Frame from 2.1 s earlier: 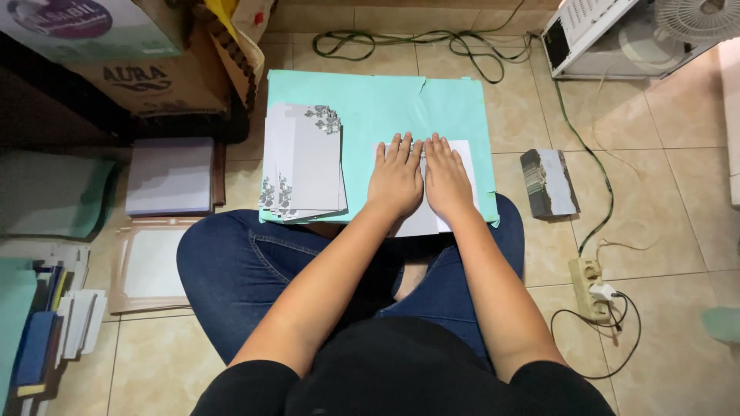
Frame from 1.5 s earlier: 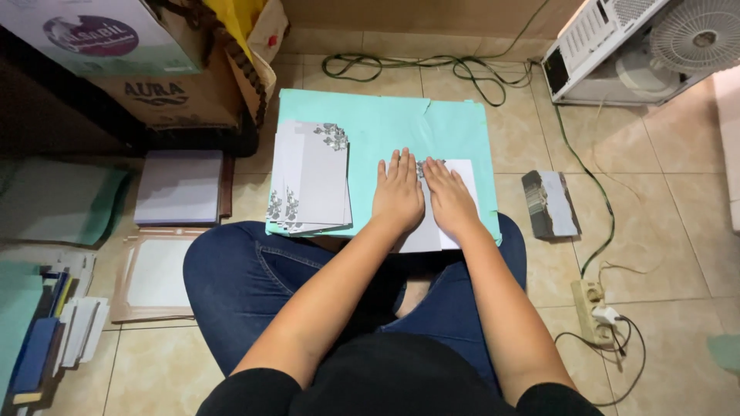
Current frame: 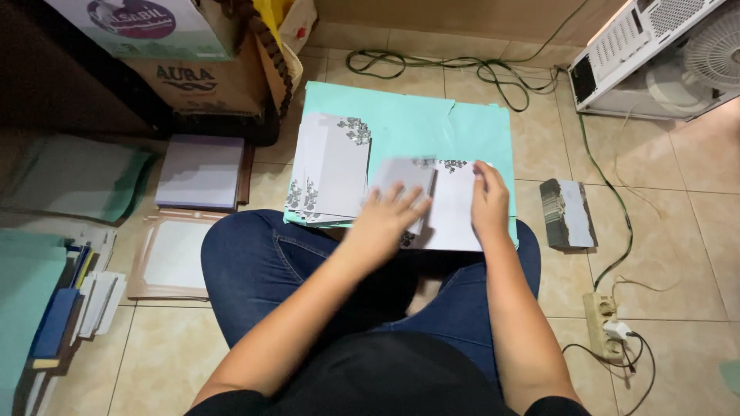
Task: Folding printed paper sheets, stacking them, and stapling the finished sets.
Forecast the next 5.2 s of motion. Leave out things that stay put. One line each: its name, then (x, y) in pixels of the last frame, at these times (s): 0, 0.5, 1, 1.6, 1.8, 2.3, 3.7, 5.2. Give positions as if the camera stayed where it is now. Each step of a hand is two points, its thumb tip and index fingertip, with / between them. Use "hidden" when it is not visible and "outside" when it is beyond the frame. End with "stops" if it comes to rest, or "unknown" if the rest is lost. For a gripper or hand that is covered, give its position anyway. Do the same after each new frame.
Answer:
white floral-printed paper sheet: (400, 201) (338, 164) stops
white floral-printed paper sheet: (445, 206) (445, 206) (452, 199) (447, 205) (440, 209) (428, 203) stops
left hand: (394, 220)/(431, 200) (425, 208)/(426, 184) (464, 215)/(454, 185) (454, 197)/(455, 181) (432, 200)/(420, 153) (446, 201)/(443, 172) (439, 182)/(433, 157) (438, 184)/(437, 160)
right hand: (479, 176)/(475, 162) (465, 219)/(498, 208) (482, 211)/(504, 194) (462, 218)/(460, 195) (456, 224)/(452, 200) (459, 213)/(452, 185) (457, 215)/(450, 188) (457, 219)/(451, 193)

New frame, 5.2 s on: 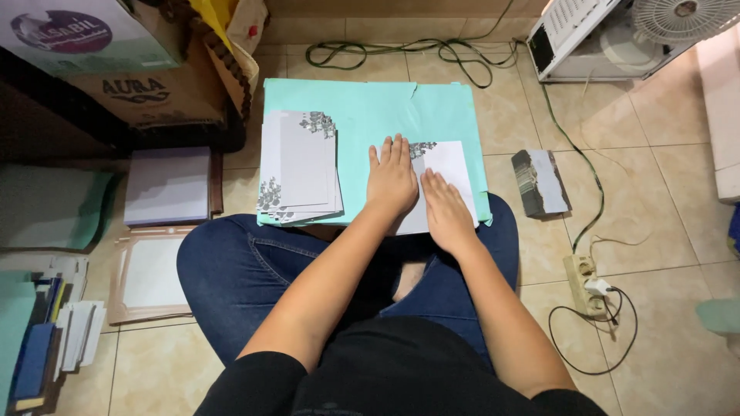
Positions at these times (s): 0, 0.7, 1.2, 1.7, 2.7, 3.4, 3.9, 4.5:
white floral-printed paper sheet: (401, 188) (399, 188) (399, 185) (390, 179) (310, 156) stops
white floral-printed paper sheet: hidden hidden hidden (434, 185) (424, 182) (417, 182) (403, 182) (403, 186)
left hand: (408, 166)/(404, 143) (420, 192)/(428, 166) (428, 237)/(431, 202) (378, 209)/(408, 178) (433, 190)/(424, 161) (426, 173)/(426, 157) (420, 176)/(423, 152) (414, 164)/(415, 140)
right hand: (430, 199)/(422, 174) (431, 203)/(433, 179) (446, 198)/(438, 188) (452, 198)/(444, 189) (446, 203)/(473, 181) (424, 200)/(425, 175) (434, 204)/(426, 178) (435, 215)/(427, 187)

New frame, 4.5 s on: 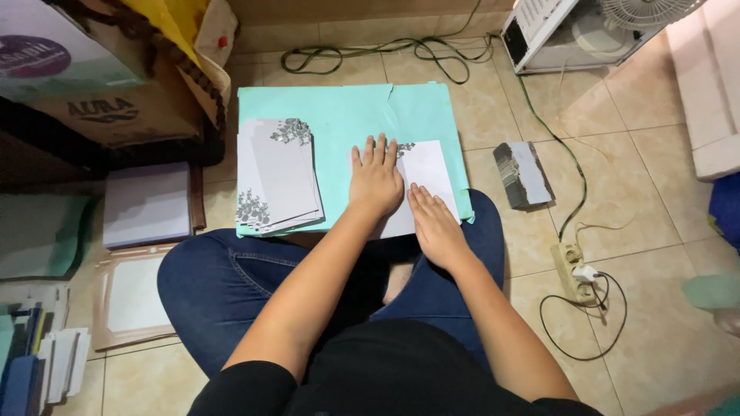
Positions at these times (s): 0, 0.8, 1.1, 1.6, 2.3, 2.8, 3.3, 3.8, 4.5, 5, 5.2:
white floral-printed paper sheet: (383, 191) (385, 191) (383, 192) (382, 190) (383, 190) (383, 186) (382, 191) (382, 189) (291, 166) (281, 173) (281, 173)
left hand: (393, 169)/(393, 144) (389, 168)/(387, 144) (386, 168)/(384, 145) (386, 168)/(384, 145) (398, 172)/(394, 147) (397, 168)/(391, 142) (405, 200)/(400, 170) (397, 241)/(412, 202) (332, 221)/(337, 186) (406, 195)/(399, 168) (406, 193)/(404, 168)
right hand: (417, 218)/(408, 190) (418, 214)/(407, 188) (405, 172)/(395, 148) (409, 196)/(401, 172) (412, 191)/(409, 166) (418, 205)/(413, 178) (405, 159)/(397, 136) (432, 176)/(431, 158) (429, 179)/(433, 159) (428, 176)/(447, 165) (431, 177)/(447, 166)

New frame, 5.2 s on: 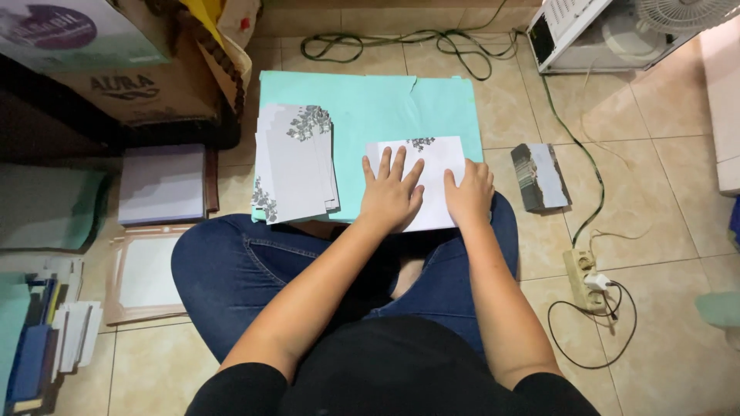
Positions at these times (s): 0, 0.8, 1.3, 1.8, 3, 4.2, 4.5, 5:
white floral-printed paper sheet: (416, 185) (414, 183) (403, 184) (399, 184) stops
left hand: (421, 189)/(420, 164) (428, 169)/(419, 165) (392, 181)/(380, 134) (411, 183)/(410, 154) (409, 167)/(409, 141) stops
right hand: (447, 174)/(463, 164) (435, 192)/(430, 183) (429, 199)/(420, 176) (425, 177)/(418, 151) (428, 199)/(421, 172) (428, 198)/(421, 171) (427, 186)/(415, 162) (429, 202)/(415, 176)

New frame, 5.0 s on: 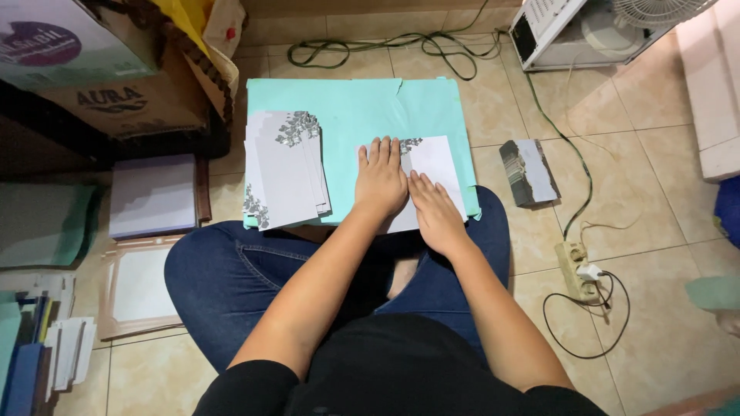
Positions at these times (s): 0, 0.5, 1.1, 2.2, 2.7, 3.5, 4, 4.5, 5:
white floral-printed paper sheet: (387, 186) (391, 187) (392, 186) (392, 189) (386, 186) (296, 159) stops
white floral-printed paper sheet: hidden hidden hidden hidden hidden (413, 185) (406, 185) (400, 184) (390, 187)
left hand: (397, 167)/(395, 142) (397, 167)/(395, 142) (398, 168)/(395, 143) (417, 215)/(422, 186) (377, 226)/(405, 183) (408, 186)/(405, 160) (422, 173)/(413, 163) (388, 178)/(375, 134) (406, 183)/(407, 155)
right hand: (421, 203)/(407, 177) (414, 164)/(405, 139) (416, 171)/(409, 147) (431, 163)/(424, 142) (425, 161)/(421, 145) (437, 192)/(461, 177) (429, 191)/(420, 182) (420, 197)/(415, 174) (425, 205)/(413, 177)

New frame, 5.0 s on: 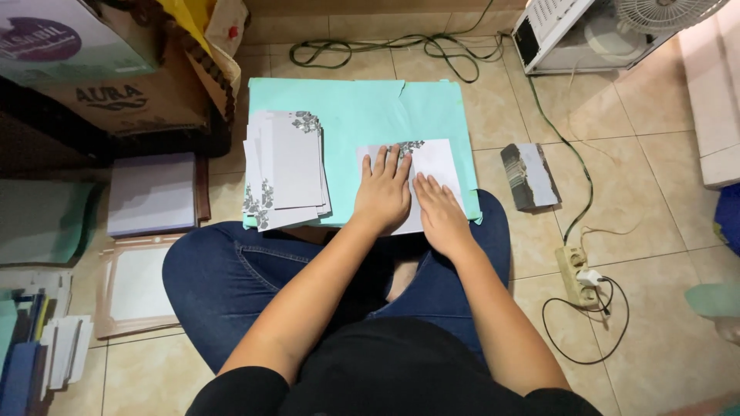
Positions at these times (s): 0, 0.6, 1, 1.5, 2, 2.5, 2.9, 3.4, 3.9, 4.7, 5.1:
left hand: (406, 184)/(406, 156) (400, 167)/(402, 142) (399, 166)/(397, 141) (397, 167)/(393, 141) (401, 168)/(393, 142) (401, 167)/(394, 141) (403, 169)/(394, 142) (402, 167)/(395, 142) (406, 168)/(404, 143) (396, 167)/(392, 142) (395, 166)/(392, 142)
right hand: (425, 207)/(413, 178) (421, 206)/(417, 178) (416, 167)/(415, 143) (416, 175)/(412, 150) (421, 205)/(417, 179) (415, 175)/(409, 150) (416, 177)/(409, 150) (423, 198)/(417, 172) (420, 192)/(413, 166) (423, 195)/(413, 169) (415, 169)/(410, 143)

